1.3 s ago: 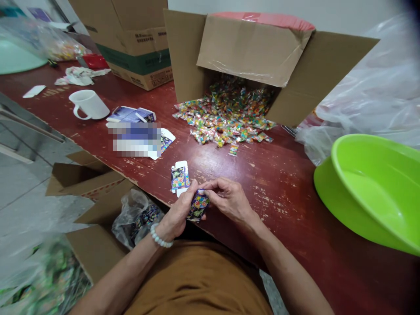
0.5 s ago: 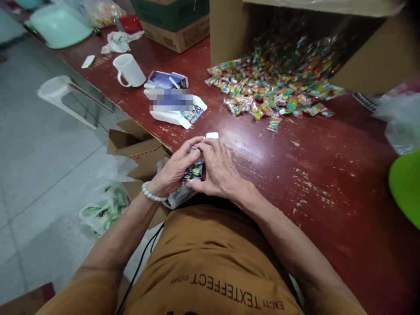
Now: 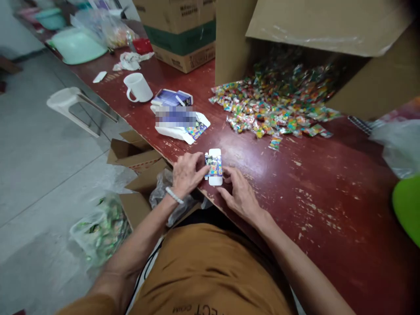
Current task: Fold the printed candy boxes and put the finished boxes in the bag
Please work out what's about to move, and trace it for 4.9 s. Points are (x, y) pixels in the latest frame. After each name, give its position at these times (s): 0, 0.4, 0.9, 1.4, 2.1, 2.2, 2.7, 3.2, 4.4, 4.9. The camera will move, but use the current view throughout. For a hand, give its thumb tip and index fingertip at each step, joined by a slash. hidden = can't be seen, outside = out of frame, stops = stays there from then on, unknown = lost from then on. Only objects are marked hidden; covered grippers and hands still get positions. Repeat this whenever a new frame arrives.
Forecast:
printed candy box: (214, 167) (215, 168) (222, 175) (223, 186) (225, 180) (226, 180) (240, 181) (241, 197) (242, 196) (236, 195)
left hand: (207, 166)/(201, 156) (218, 171)/(209, 166) (220, 177)/(217, 160) (232, 195)/(227, 186) (236, 196)/(237, 186) (236, 193)/(233, 188) (242, 183)/(233, 165) (242, 180)/(239, 178) (235, 169)/(245, 201) (236, 168)/(246, 176)
right hand: (222, 187)/(220, 170) (224, 162)/(227, 148) (226, 168)/(225, 156) (228, 181)/(230, 182) (229, 206)/(226, 169) (230, 201)/(225, 169) (246, 172)/(241, 174) (247, 173)/(246, 176) (244, 177)/(242, 178) (242, 181)/(236, 184)

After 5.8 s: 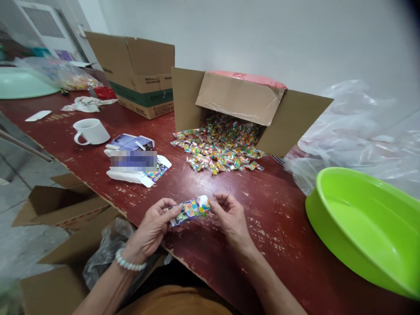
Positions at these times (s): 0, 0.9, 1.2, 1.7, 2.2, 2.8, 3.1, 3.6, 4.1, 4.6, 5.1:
printed candy box: (191, 210) (188, 232) (189, 239) (188, 242) (184, 240) (102, 253) hidden hidden hidden hidden hidden
printed candy box: hidden hidden hidden hidden hidden hidden hidden hidden hidden (164, 185) (167, 194)
fanned stack of flat candy boxes: (139, 168) (139, 168) (139, 168) (139, 168) (139, 168) (139, 168) (139, 168) (143, 168) (150, 170) (164, 174) (161, 178)
left hand: (184, 208)/(175, 208) (191, 215)/(198, 217) (195, 216)/(201, 226) (188, 209)/(205, 211) (192, 212)/(200, 212) (101, 229)/(110, 227) (124, 204)/(125, 194) (148, 168)/(120, 159) (148, 175)/(134, 164) (161, 178)/(156, 161) (168, 198)/(166, 181)
right hand: (211, 201)/(214, 199) (210, 211)/(207, 206) (195, 224)/(196, 221) (194, 226)/(196, 228) (183, 253)/(188, 225) (178, 239)/(181, 208) (185, 231)/(184, 218) (185, 230)/(181, 220) (176, 185)/(179, 170) (180, 187)/(184, 168) (191, 183)/(192, 170)

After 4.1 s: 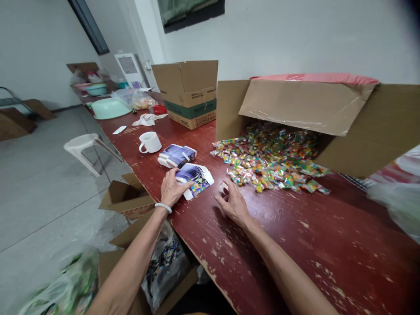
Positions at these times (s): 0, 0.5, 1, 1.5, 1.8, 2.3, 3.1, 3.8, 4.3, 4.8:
printed candy box: hidden (206, 194) (210, 205) (210, 204) (215, 214) (231, 258) (224, 286) (226, 302) (216, 303) (218, 293)
fanned stack of flat candy boxes: (193, 178) (206, 183) (204, 187) (204, 184) (205, 188) stops
handful of candy packets: hidden hidden (265, 181) (276, 177) (277, 195) (281, 212) stops
left hand: (192, 182)/(181, 171) (203, 187)/(199, 169) (211, 210)/(208, 191) (206, 210)/(201, 198) (210, 211)/(206, 212) (231, 264)/(232, 252) (250, 306)/(243, 298) (229, 276)/(227, 269) (221, 256)/(235, 261) (221, 251)/(235, 245)
right hand: (218, 196)/(221, 180) (222, 198)/(226, 178) (234, 196)/(235, 182) (265, 168)/(274, 161) (268, 192)/(273, 182) (243, 233)/(238, 233) (234, 281)/(229, 276) (236, 272)/(240, 266) (229, 277)/(228, 281) (230, 272)/(231, 277)

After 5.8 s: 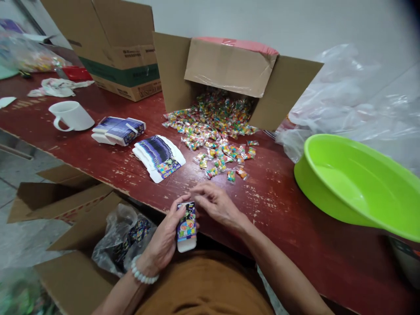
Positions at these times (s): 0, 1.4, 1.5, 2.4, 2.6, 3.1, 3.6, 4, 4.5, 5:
printed candy box: (186, 225) (181, 229) (180, 231) (178, 236) (181, 233) (178, 238) hidden hidden hidden hidden
printed candy box: (169, 167) (169, 167) (169, 167) (169, 167) (169, 167) (169, 167) (169, 167) (169, 167) (166, 171) (182, 206)
left hand: (187, 204)/(190, 197) (182, 203)/(193, 209) (185, 206)/(193, 209) (180, 204)/(193, 201) (184, 204)/(194, 200) (183, 209)/(195, 203) (125, 208)/(123, 200) (156, 179)/(149, 170) (155, 175)/(149, 185) (166, 215)/(180, 213)
right hand: (198, 195)/(190, 193) (193, 211)/(194, 199) (189, 217)/(191, 202) (185, 219)/(187, 221) (185, 216)/(186, 218) (181, 228)/(181, 223) unknown

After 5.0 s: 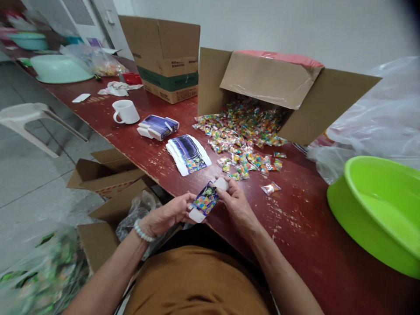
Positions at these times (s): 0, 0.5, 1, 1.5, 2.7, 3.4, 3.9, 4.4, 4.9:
printed candy box: (206, 200) (204, 216) (203, 204) (210, 212) (204, 214) (205, 223) (203, 226) (208, 226) (210, 226)
left hand: (194, 204)/(203, 206) (202, 228)/(218, 224) (217, 205)/(213, 203) (211, 204)/(206, 195) (204, 188)/(216, 192) (200, 198)/(214, 203) (206, 203)/(216, 206) (214, 215)/(218, 209) (214, 215)/(219, 209)
right hand: (215, 188)/(216, 179) (206, 208)/(215, 175) (212, 198)/(211, 201) (217, 195)/(215, 195) (210, 200)/(208, 202) (219, 188)/(218, 183) (213, 214)/(206, 215) (216, 223)/(211, 227) (216, 222)/(209, 225)

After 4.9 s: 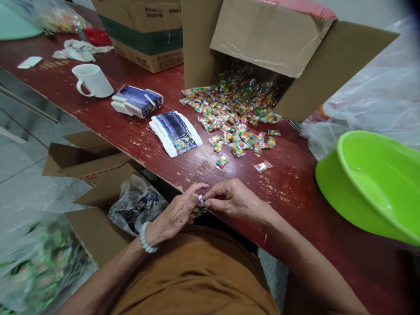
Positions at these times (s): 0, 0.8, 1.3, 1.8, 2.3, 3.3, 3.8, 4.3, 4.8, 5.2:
printed candy box: (200, 207) (201, 209) (203, 208) (201, 212) (196, 213) (193, 217) (153, 239) (182, 208) (192, 203) (187, 202)
small candy packet: (222, 161) (222, 161) (222, 161) (222, 161) (222, 161) (222, 161) (219, 166) (191, 187) (194, 183) hidden
left hand: (203, 196)/(209, 190) (205, 197)/(210, 191) (204, 195)/(212, 190) (206, 191)/(214, 190) (199, 188)/(207, 188) (198, 189)/(204, 187) (158, 238)/(166, 228) (192, 208)/(193, 198) (202, 203)/(201, 186) (192, 182)/(199, 181)
right hand: (207, 203)/(200, 206) (205, 205)/(202, 208) (209, 205)/(201, 208) (214, 200)/(201, 190) (209, 191)/(200, 193) (197, 201)/(192, 195) (218, 164)/(220, 158) (197, 183)/(197, 181) (199, 181)/(201, 184) (195, 188)/(196, 178)

